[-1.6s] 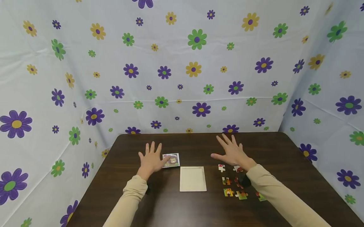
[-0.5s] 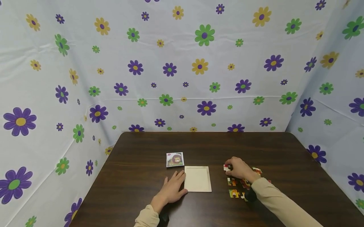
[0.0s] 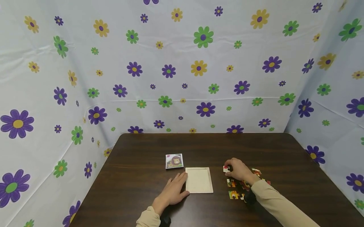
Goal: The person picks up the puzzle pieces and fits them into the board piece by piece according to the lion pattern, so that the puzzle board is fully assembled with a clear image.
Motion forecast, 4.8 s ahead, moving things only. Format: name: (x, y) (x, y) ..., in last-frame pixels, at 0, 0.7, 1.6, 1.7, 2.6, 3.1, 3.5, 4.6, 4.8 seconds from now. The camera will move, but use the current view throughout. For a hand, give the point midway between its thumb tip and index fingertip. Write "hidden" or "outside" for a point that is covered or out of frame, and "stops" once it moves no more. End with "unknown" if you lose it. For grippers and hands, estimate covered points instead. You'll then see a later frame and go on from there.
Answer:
white corner puzzle piece with pink mark: (226, 169) (223, 167) (194, 167) (192, 168) (189, 172) stops
right hand: (226, 173) (225, 168) (195, 167) (193, 169) (191, 173) stops

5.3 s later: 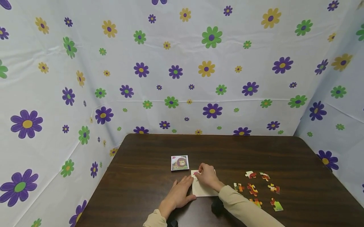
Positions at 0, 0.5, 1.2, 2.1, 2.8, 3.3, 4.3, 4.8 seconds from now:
white and red-brown edge puzzle piece: (250, 174) (250, 174) hidden hidden (249, 173) (247, 166) (225, 161) (205, 171)
right hand: (197, 175) (200, 172) (226, 166) (244, 172) (251, 175) (252, 167) (227, 163) (207, 171)

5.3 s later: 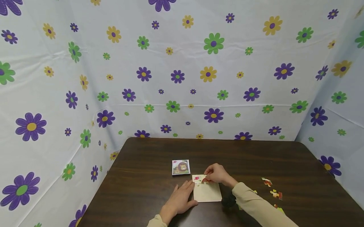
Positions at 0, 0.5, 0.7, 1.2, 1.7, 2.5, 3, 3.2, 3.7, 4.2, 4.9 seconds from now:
right hand: (206, 179) (206, 180) (206, 180) (206, 180) (205, 181) (206, 181) (215, 176) (224, 174) (242, 175) (261, 178) (264, 181)

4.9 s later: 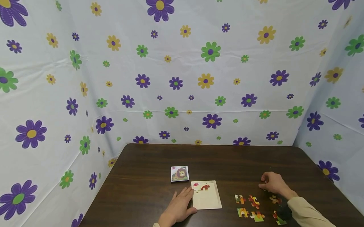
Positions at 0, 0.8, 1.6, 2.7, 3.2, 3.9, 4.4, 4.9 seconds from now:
corner puzzle piece with mane and dark leaves: (265, 187) (253, 179) (227, 181) (211, 185) stops
right hand: (263, 186) (254, 179) (228, 179) (212, 183) (210, 184) (211, 188) stops

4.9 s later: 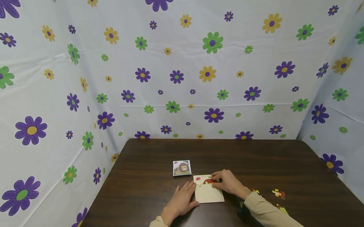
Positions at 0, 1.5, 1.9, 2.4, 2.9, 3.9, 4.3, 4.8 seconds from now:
white, green and orange edge puzzle piece: hidden (242, 192) (241, 191) (239, 188) (227, 172) (202, 188) stops
right hand: (212, 184) (241, 192) (244, 196) (242, 191) (230, 175) (203, 187) stops

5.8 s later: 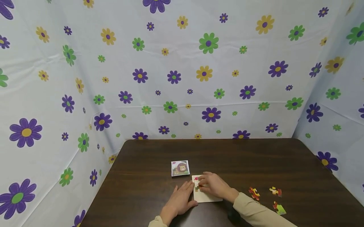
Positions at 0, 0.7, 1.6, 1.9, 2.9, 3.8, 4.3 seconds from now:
red and orange lion face puzzle piece: (254, 193) (254, 193) (254, 193) (254, 192) (253, 190) (243, 178) (224, 172)
right hand: (199, 189) (199, 189) (209, 181) (221, 179) (254, 194) (243, 178) (225, 171)

